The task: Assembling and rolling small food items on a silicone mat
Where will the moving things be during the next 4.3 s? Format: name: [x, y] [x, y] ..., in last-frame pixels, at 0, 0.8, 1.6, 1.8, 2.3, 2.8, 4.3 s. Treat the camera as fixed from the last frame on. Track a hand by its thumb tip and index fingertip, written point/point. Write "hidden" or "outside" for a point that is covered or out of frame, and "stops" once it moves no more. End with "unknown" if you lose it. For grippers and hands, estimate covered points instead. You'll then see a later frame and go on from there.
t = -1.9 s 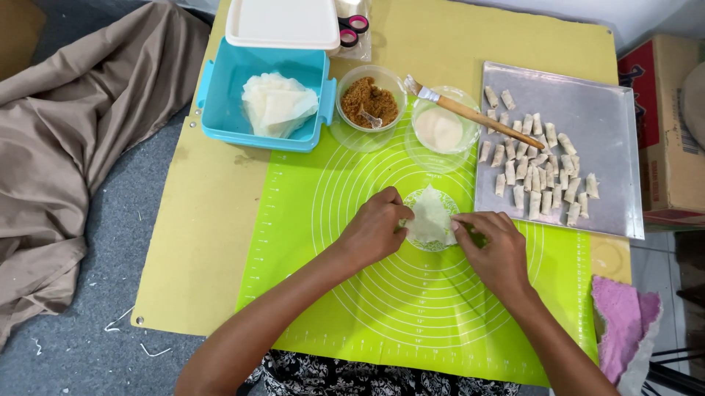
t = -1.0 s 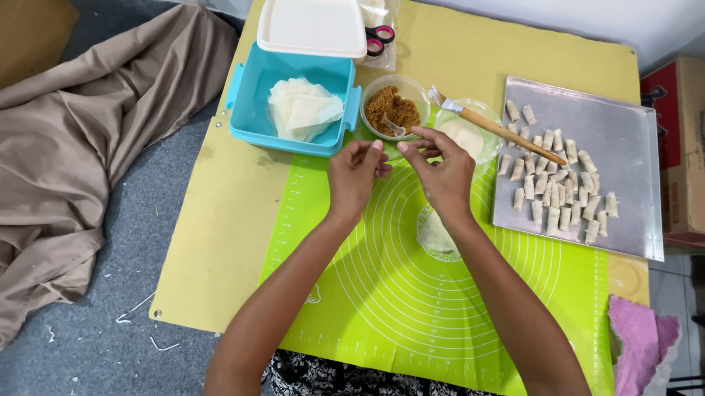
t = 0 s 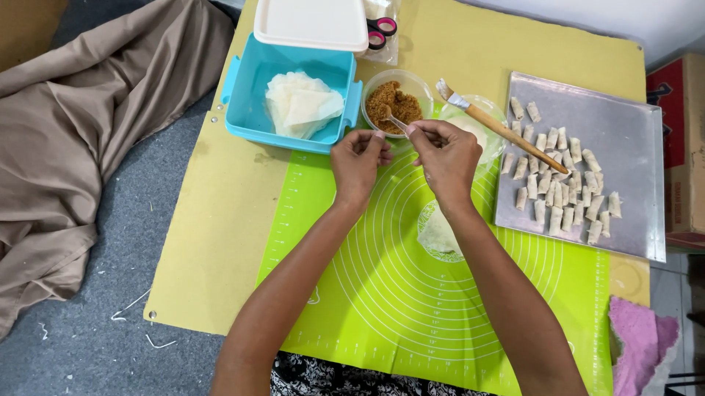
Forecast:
thin white pastry wrapper: [437, 232] [437, 232] [456, 230] [458, 229] [461, 224] [460, 225] [451, 228]
small clear plastic spoon: [398, 122] [404, 121] [475, 233] [473, 233] [475, 237] [483, 232] [434, 136]
left hand: [380, 133]/[383, 137] [381, 139]/[385, 141] [433, 236]/[447, 214] [437, 233]/[450, 213] [438, 232]/[454, 219] [437, 231]/[454, 222] [384, 137]/[391, 145]
right hand: [412, 129]/[411, 122] [423, 131]/[426, 126] [502, 248]/[505, 241] [497, 247]/[500, 240] [501, 247]/[501, 244] [507, 249]/[509, 245] [464, 147]/[471, 144]

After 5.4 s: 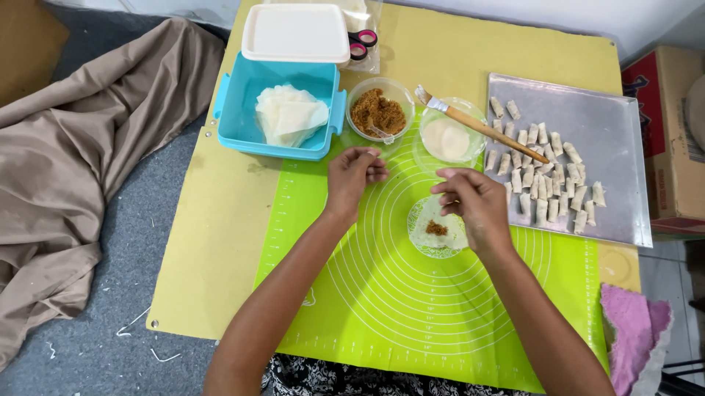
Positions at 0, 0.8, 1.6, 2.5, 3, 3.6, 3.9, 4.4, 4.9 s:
wooden-handled pastry brush: [481, 126] [518, 134] [522, 151] [566, 167] [531, 197] [531, 203] stops
left hand: [374, 153]/[378, 153] [437, 148]/[435, 155] [438, 150]/[434, 157] [432, 148]/[431, 155] [425, 194]/[425, 180] [421, 206]/[423, 185] [423, 206]/[424, 183] [421, 207]/[421, 185] [424, 209]/[421, 189]
right hand: [450, 174]/[442, 170] [577, 139]/[559, 149] [563, 150]/[546, 158] [624, 171]/[606, 181] [581, 196]/[572, 209] [584, 201]/[570, 210] [583, 205]/[570, 215] [570, 206]/[557, 216] [576, 206]/[562, 212]

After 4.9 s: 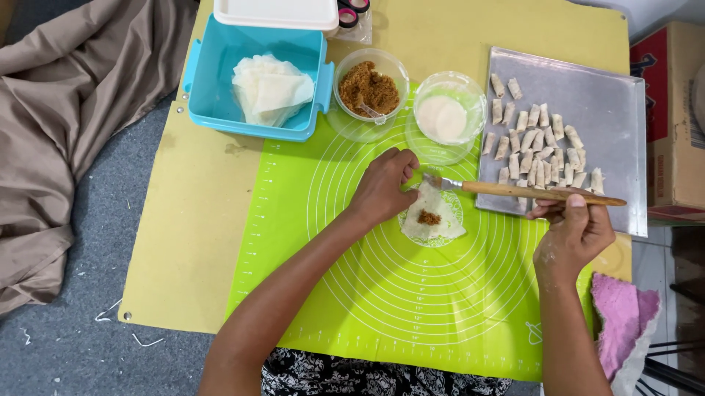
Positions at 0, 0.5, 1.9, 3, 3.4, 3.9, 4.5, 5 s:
thin white pastry wrapper: [432, 215] [432, 215] [426, 204] [438, 207] [438, 205] [441, 205] [441, 204] [437, 200]
wooden-handled pastry brush: [524, 191] [552, 177] [478, 105] stops
left hand: [416, 195]/[414, 174] [403, 178]/[415, 184] [407, 167]/[406, 162] [429, 246]/[435, 229] [432, 257]/[438, 228] [431, 252]/[442, 222] stops
right hand: [577, 196]/[562, 202] [610, 191]/[592, 192] [429, 221]/[433, 216] [447, 223]/[449, 223] [451, 220]/[454, 220] [463, 220]/[480, 211] [461, 220]/[478, 204] [445, 224]/[448, 220]

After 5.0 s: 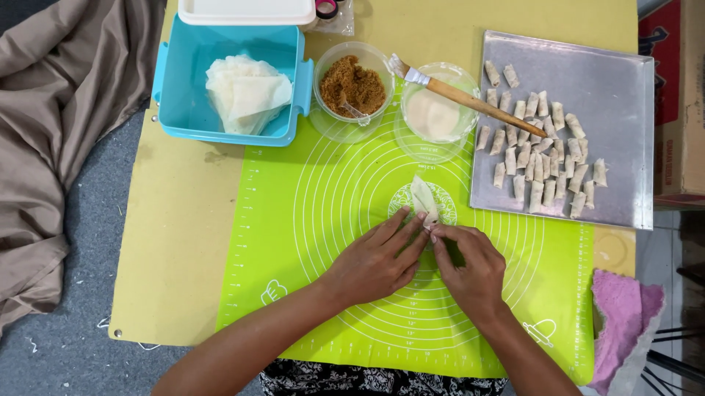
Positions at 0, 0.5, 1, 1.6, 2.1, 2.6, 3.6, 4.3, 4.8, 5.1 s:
left hand: [419, 263]/[432, 231] [419, 263]/[428, 230] [414, 245]/[417, 239] [430, 247]/[430, 247] [420, 232]/[415, 233] [421, 228]/[411, 231] [417, 223]/[412, 224] [416, 223]/[413, 232] [416, 221]/[416, 224] [412, 215]/[408, 222]
right hand: [433, 234]/[435, 231] [451, 231]/[436, 223] [448, 233]/[436, 227] [454, 254]/[445, 229] [439, 232]/[438, 230] [440, 232]/[435, 231] [439, 223]/[436, 216] [432, 219]/[435, 212] [441, 216]/[437, 216] [433, 217]/[431, 214]

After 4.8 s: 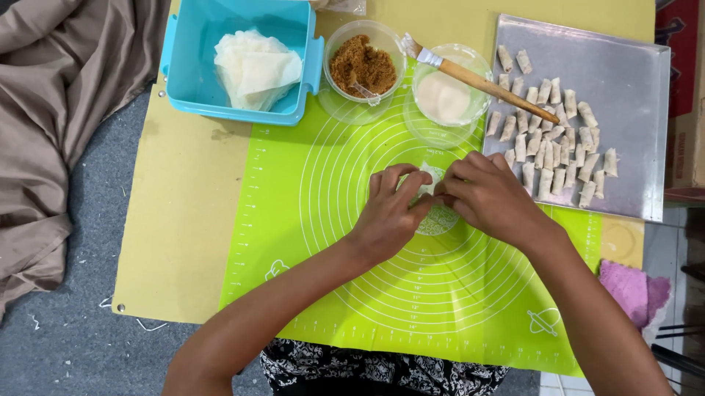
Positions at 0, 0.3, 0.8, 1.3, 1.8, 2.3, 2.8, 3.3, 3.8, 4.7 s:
thin white pastry wrapper: [430, 184] [432, 182] [430, 185] [431, 181] [434, 178] [436, 175] [438, 174] [439, 175] [439, 174] [456, 182]
left hand: [428, 201]/[427, 205] [423, 195]/[419, 202] [420, 200]/[416, 199] [422, 189]/[417, 198] [423, 191]/[424, 195] [424, 182]/[428, 186] [422, 178]/[423, 181] [433, 174]/[427, 180] [430, 178]/[427, 183] [443, 190]/[440, 190]
right hand: [452, 198]/[448, 198] [445, 198]/[442, 195] [437, 198]/[439, 193] [441, 190]/[441, 188] [443, 189]/[440, 187] [446, 183]/[441, 180] [446, 179]/[443, 179] [446, 179]/[446, 176] [452, 178]/[446, 175] [477, 185]/[472, 171]

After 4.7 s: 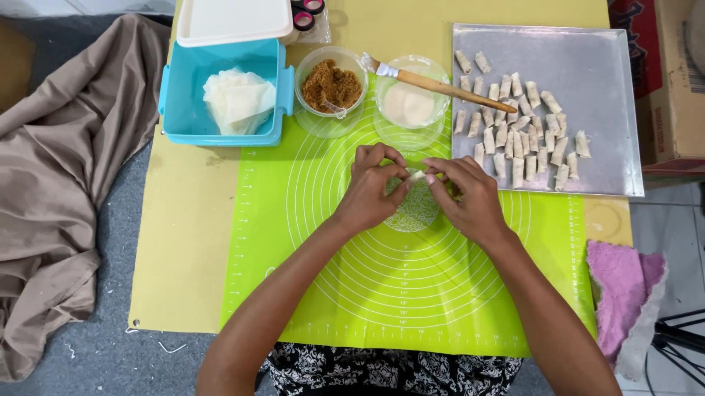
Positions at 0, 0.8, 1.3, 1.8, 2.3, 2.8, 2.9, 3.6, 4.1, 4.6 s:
thin white pastry wrapper: [415, 176] [492, 167] [562, 178] [554, 184] hidden hidden hidden hidden hidden hidden
thin white pastry wrapper: [249, 101] [249, 101] [249, 101] [249, 101] [249, 101] [249, 101] [249, 101] [238, 89] [229, 82] [226, 85]
left hand: [408, 186]/[404, 186] [476, 179]/[481, 161] [548, 190]/[555, 183] [543, 197]/[551, 189] [401, 201]/[403, 187] [225, 136]/[216, 121] [201, 113]/[194, 99] [207, 79]/[205, 84] [204, 99]/[198, 82] [200, 101]/[165, 63]
right hand: [431, 176]/[424, 163] [500, 168]/[504, 153] [573, 176]/[578, 170] [565, 182]/[567, 176] [414, 186]/[417, 179] [268, 127]/[268, 123] [249, 110]/[249, 106] [223, 101]/[218, 86] [202, 110]/[210, 98] [208, 109]/[208, 98]

